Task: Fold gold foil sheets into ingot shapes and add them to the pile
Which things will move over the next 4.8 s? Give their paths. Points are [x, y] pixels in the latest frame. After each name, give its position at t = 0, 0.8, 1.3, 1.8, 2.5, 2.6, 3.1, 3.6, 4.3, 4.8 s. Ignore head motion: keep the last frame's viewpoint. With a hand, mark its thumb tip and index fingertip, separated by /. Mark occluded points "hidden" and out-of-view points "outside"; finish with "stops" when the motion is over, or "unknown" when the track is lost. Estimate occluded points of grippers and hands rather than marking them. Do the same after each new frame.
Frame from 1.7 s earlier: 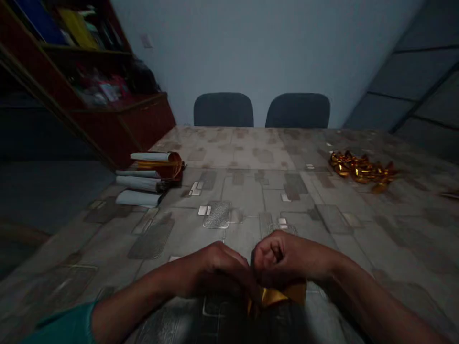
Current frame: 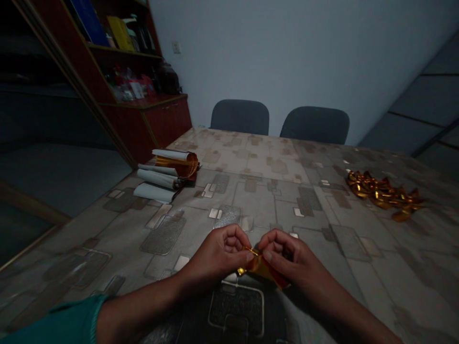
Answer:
folded gold foil sheet: [261, 267] [259, 265] [257, 266] [262, 265] [264, 261] [265, 257] [262, 254] [260, 253] [261, 258] [266, 270]
left hand: [259, 257]/[248, 250] [261, 251]/[248, 243] [262, 251]/[250, 245] [257, 248]/[257, 246] [255, 238]/[255, 233] [258, 246]/[250, 232] [260, 245]/[243, 235] [253, 239]/[241, 236] [252, 251]/[244, 242] [264, 256]/[257, 242]
right hand: [262, 250]/[260, 254] [257, 254]/[258, 253] [255, 253]/[256, 254] [261, 249]/[264, 254] [263, 246]/[264, 250] [263, 241]/[265, 246] [263, 241]/[264, 243] [262, 243]/[262, 241] [261, 244]/[258, 239] [264, 254]/[261, 257]

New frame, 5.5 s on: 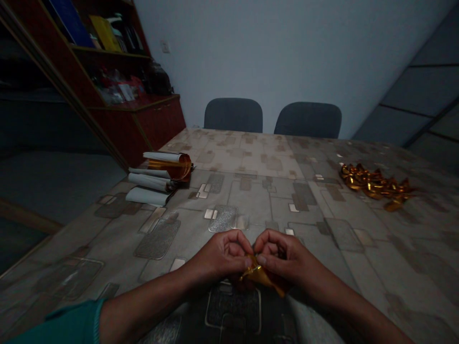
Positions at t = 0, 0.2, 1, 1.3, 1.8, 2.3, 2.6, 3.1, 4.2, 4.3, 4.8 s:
folded gold foil sheet: [260, 275] [260, 277] [267, 264] [266, 268] [266, 268] [257, 247] [258, 254] [259, 259] [252, 236] [254, 240] [251, 243]
left hand: [261, 261]/[249, 257] [260, 263]/[250, 256] [250, 246]/[253, 248] [250, 255]/[256, 259] [251, 253]/[259, 258] [239, 239]/[247, 244] [242, 250]/[253, 251] [242, 249]/[254, 252] [249, 234]/[240, 228] [250, 237]/[241, 232] [254, 243]/[241, 239]
right hand: [256, 256]/[259, 259] [256, 257]/[259, 258] [263, 249]/[264, 248] [260, 250]/[261, 251] [258, 253]/[259, 254] [287, 230]/[257, 243] [254, 262]/[252, 255] [256, 257]/[263, 262] [275, 229]/[266, 219] [269, 241]/[261, 222] [260, 261]/[251, 262]

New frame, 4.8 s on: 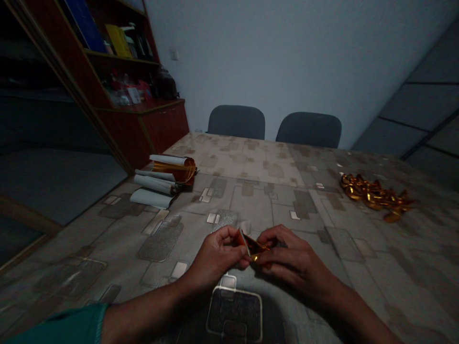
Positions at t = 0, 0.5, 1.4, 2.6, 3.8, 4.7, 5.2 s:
left hand: [256, 248]/[243, 244] [259, 254]/[244, 249] [259, 258]/[244, 252] [260, 262]/[248, 255] [262, 262]/[249, 255] [256, 255]/[243, 251] [257, 257]/[244, 245]
right hand: [261, 267]/[252, 267] [259, 252]/[261, 251] [260, 256]/[260, 261] [256, 260]/[262, 270] [261, 258]/[261, 270] [260, 256]/[259, 259] [255, 262]/[254, 259]

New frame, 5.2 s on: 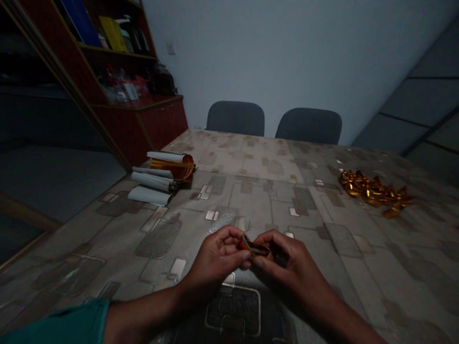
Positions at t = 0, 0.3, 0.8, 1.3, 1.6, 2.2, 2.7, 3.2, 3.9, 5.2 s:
left hand: [256, 253]/[244, 241] [256, 257]/[245, 247] [253, 250]/[250, 242] [250, 250]/[252, 227] [247, 245]/[249, 220] [249, 245]/[246, 235] [250, 256]/[246, 244] [248, 240]/[243, 236] [252, 242]/[248, 242] [250, 240]/[252, 247]
right hand: [254, 259]/[253, 255] [255, 258]/[255, 263] [256, 250]/[250, 251] [253, 251]/[242, 251] [259, 246]/[253, 251] [256, 249]/[250, 246] [261, 252]/[256, 250] [263, 244]/[260, 245] [255, 249]/[256, 245] [269, 240]/[258, 251]

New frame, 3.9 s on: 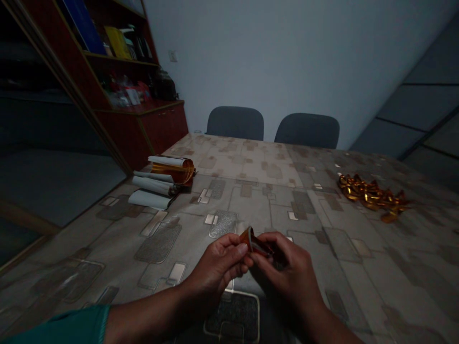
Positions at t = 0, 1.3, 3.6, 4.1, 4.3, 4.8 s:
folded gold foil sheet: [255, 245] [252, 250] [256, 276] [255, 270] [255, 271] [253, 267]
left hand: [251, 246]/[248, 246] [249, 244]/[251, 251] [252, 263]/[262, 271] [251, 256]/[253, 268] [250, 260]/[251, 271] [251, 255]/[256, 268]
right hand: [254, 254]/[255, 249] [267, 245]/[257, 255] [257, 258]/[249, 277] [258, 256]/[247, 262] unknown

